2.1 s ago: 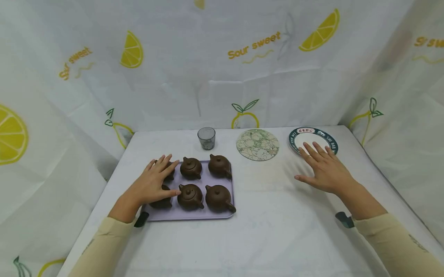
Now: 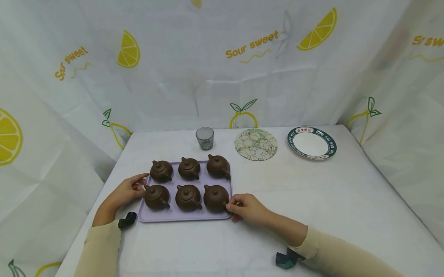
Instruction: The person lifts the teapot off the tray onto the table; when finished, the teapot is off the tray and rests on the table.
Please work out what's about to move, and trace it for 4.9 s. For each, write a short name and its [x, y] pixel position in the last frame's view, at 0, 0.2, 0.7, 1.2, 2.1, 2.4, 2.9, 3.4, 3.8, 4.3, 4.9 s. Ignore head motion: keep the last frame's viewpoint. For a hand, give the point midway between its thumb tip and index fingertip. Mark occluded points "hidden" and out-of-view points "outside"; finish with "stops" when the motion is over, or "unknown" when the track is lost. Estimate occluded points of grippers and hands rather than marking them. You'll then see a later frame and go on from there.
brown clay teapot: [216, 199] [217, 197] [225, 194] [241, 178] [247, 171] stops
brown clay teapot: [218, 166] [218, 166] [218, 166] [218, 166] [218, 166] [218, 166] [218, 166] [218, 166] [217, 166] [217, 167] [250, 164]
right hand: [233, 211] [234, 210] [246, 204] [260, 189] [265, 179] [266, 178] [263, 171] [233, 176] [231, 175] [234, 177] [272, 173]

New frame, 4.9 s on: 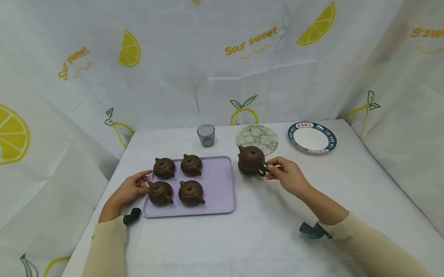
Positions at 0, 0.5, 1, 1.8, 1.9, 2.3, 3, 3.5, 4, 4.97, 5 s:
brown clay teapot: [251, 158] [277, 157] [280, 160] stops
brown clay teapot: [191, 193] [191, 193] [191, 193] [191, 193] [191, 193] [191, 193] [191, 193] [190, 194] [203, 187] [286, 155] [290, 155]
right hand: [273, 167] [299, 166] [301, 168] [294, 162] [285, 161] [236, 176] [205, 202] [208, 201] [222, 194] [308, 163] [311, 163]

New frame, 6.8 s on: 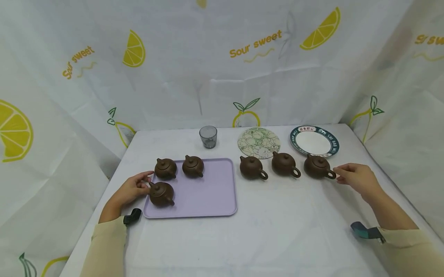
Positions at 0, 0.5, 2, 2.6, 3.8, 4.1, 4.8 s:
brown clay teapot: [193, 166] [193, 166] [192, 167] [199, 167] [242, 185] [249, 191] [252, 196]
right hand: [341, 170] [297, 154] [203, 173] [213, 173] [262, 192] [269, 198] [272, 201]

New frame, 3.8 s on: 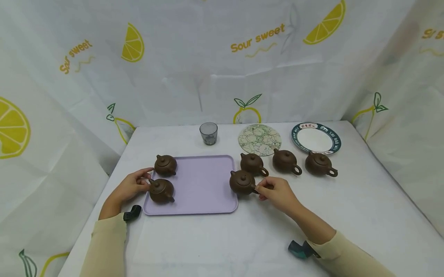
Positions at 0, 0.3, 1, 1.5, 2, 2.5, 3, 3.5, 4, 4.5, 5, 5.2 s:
brown clay teapot: [242, 182] [250, 189] [253, 194] stops
brown clay teapot: [161, 191] [161, 191] [161, 191] [161, 191] [161, 191] [160, 191] [164, 190] [185, 186] [224, 180] [259, 177] [285, 180] [290, 184]
right hand: [262, 190] [270, 196] [273, 199] [236, 189] [186, 198] [172, 200] [179, 198] [203, 195] [244, 191] [282, 187] [307, 191] [312, 196]

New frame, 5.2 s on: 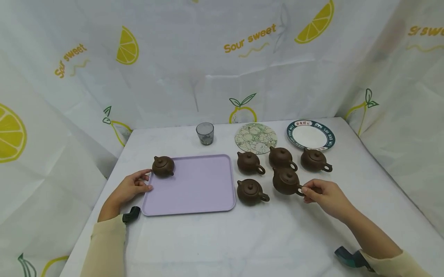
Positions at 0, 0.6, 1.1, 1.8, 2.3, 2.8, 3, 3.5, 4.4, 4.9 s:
brown clay teapot: [286, 181] [290, 190] stops
brown clay teapot: [163, 166] [163, 166] [163, 166] [163, 166] [163, 166] [163, 166] [163, 167] [165, 165] [187, 157] [217, 155]
right hand: [307, 192] [310, 200] [308, 188] [202, 172] [177, 174] [172, 174] [173, 173] [177, 171] [202, 162] [236, 162]

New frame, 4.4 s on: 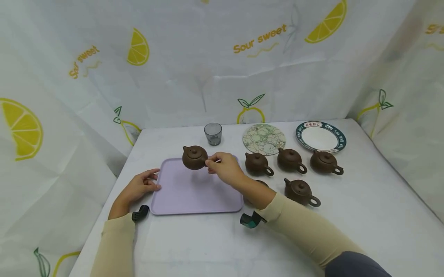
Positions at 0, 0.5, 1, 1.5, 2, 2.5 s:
brown clay teapot: [195, 157] [226, 156] [265, 157] [305, 164] [330, 177] [336, 188]
right hand: [211, 163] [244, 163] [286, 164] [327, 173] [353, 188] [360, 197]

